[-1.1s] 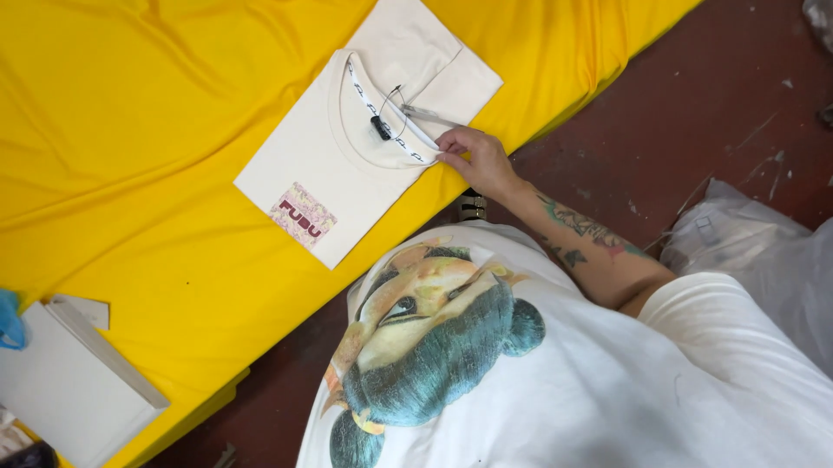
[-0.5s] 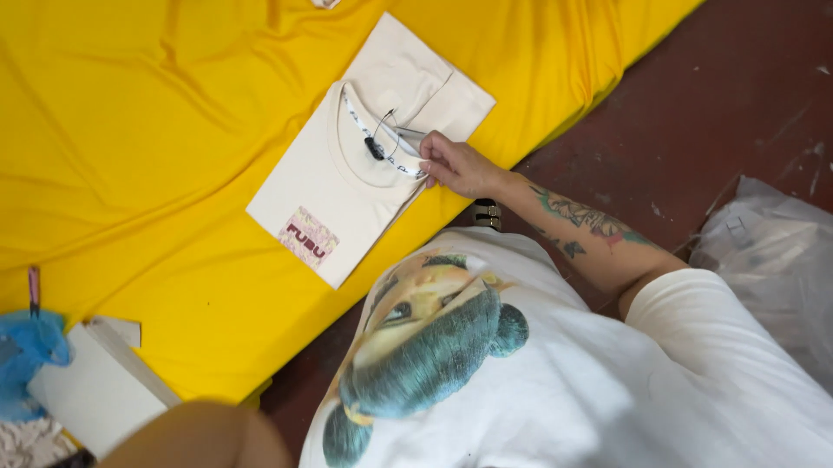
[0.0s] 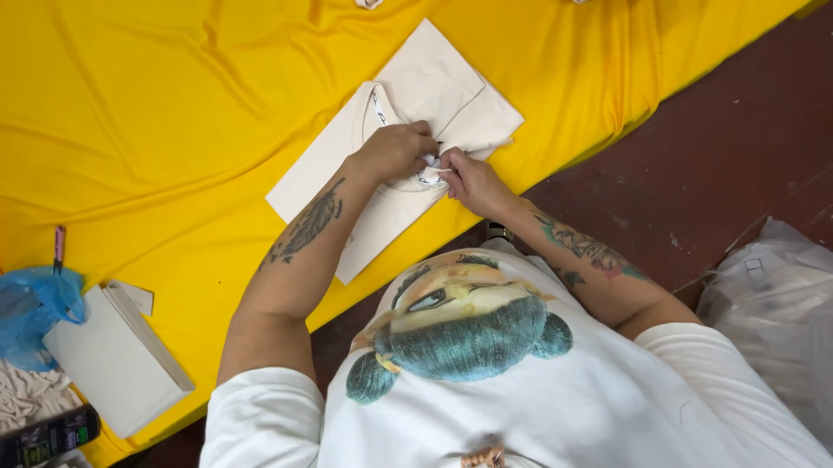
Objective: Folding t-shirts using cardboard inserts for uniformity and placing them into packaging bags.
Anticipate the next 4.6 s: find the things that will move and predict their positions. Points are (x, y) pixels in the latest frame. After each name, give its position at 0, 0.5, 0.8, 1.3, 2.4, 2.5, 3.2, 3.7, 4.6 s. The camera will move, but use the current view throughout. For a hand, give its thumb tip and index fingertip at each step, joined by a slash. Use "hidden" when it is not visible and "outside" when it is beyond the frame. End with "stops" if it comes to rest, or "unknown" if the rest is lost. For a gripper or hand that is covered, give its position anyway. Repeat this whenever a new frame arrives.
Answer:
left hand: (423, 161)/(433, 154) (433, 151)/(442, 142) (391, 98)/(399, 94) (357, 88)/(364, 82) (351, 77)/(354, 78) (355, 78)/(357, 79) (353, 92)/(356, 85) (368, 94)/(369, 85) (384, 96)/(394, 91)
right hand: (442, 174)/(443, 169) (450, 162)/(453, 159) (440, 157)/(437, 150) (436, 155)/(430, 152) (373, 102)/(362, 100) (375, 101)/(364, 101) (377, 79)/(372, 93) (391, 95)/(383, 89) (398, 112)/(394, 106)

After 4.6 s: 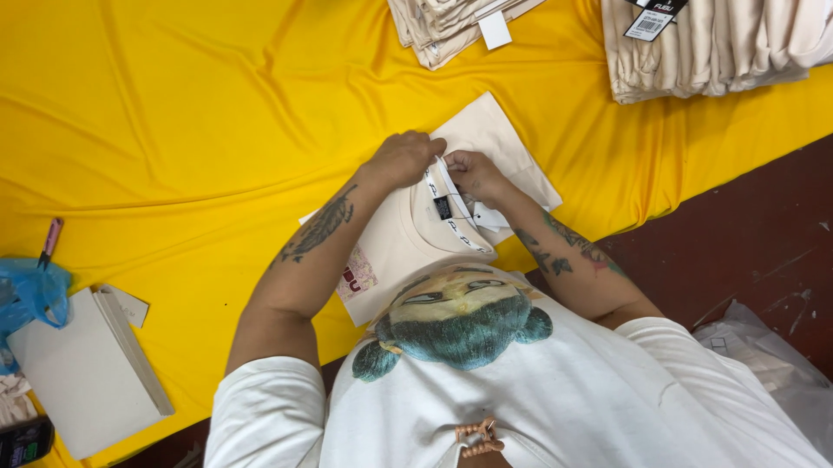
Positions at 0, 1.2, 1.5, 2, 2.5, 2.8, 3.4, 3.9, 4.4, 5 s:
folded cream FUBU t-shirt: (429, 211) (416, 212) (415, 212) (419, 214) (423, 226) (421, 206) (429, 208) (423, 199) (430, 205) (430, 202)
left hand: (433, 161)/(442, 156) (375, 161)/(376, 163) (363, 156)/(365, 147) (425, 200)/(427, 188) (332, 194)/(331, 180) (366, 148)/(366, 143) (420, 138)/(420, 139) (401, 141)/(406, 132) (423, 140)/(433, 138) (414, 134)/(423, 127)
right hand: (441, 177)/(437, 169) (443, 193)/(448, 163) (468, 248)/(488, 233) (494, 230)/(493, 212) (435, 274)/(418, 225) (459, 184)/(457, 171) (441, 157)/(441, 161) (449, 140)/(446, 141) (479, 248)/(482, 237) (487, 229)/(491, 213)

